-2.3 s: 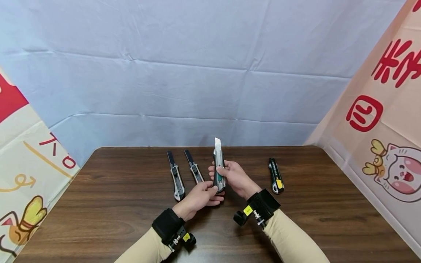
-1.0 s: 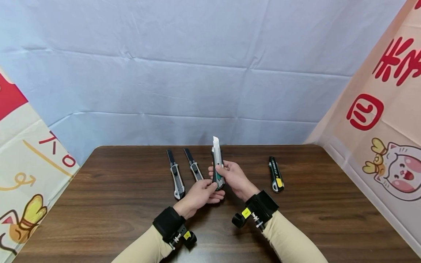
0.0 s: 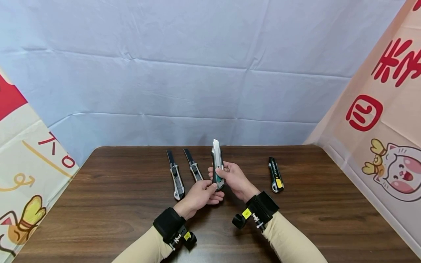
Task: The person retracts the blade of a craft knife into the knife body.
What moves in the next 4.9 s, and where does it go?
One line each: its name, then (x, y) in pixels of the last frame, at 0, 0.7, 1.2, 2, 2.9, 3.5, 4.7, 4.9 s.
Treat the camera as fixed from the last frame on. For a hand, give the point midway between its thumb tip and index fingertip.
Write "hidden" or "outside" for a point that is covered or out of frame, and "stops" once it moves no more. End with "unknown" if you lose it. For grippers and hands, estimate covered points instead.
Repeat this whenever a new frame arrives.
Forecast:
silver craft knife with teal slider: (218, 166) (217, 166) (217, 166) (217, 166) (217, 164) (223, 165) (255, 169) (257, 171)
left hand: (223, 185) (222, 185) (222, 186) (222, 185) (222, 184) (228, 184) (254, 183) (252, 184)
right hand: (219, 167) (219, 168) (218, 168) (218, 169) (220, 167) (227, 167) (260, 170) (261, 171)

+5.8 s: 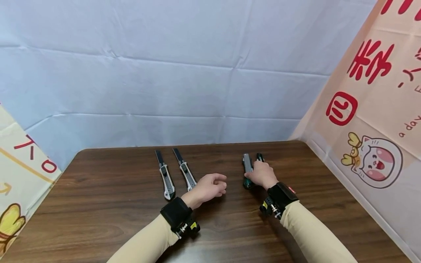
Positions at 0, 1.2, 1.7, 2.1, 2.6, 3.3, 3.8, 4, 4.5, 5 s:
silver and black craft knife: (185, 171) (185, 171) (185, 171) (185, 171) (183, 171) (193, 169) (198, 170) (198, 170) (203, 170) (204, 170)
left hand: (230, 181) (186, 173) (181, 176) (182, 178) (183, 178) (199, 184) (206, 191) (206, 191) (210, 191) (212, 191)
right hand: (253, 172) (217, 166) (194, 168) (189, 170) (190, 173) (199, 168) (203, 168) (203, 167) (205, 164) (205, 162)

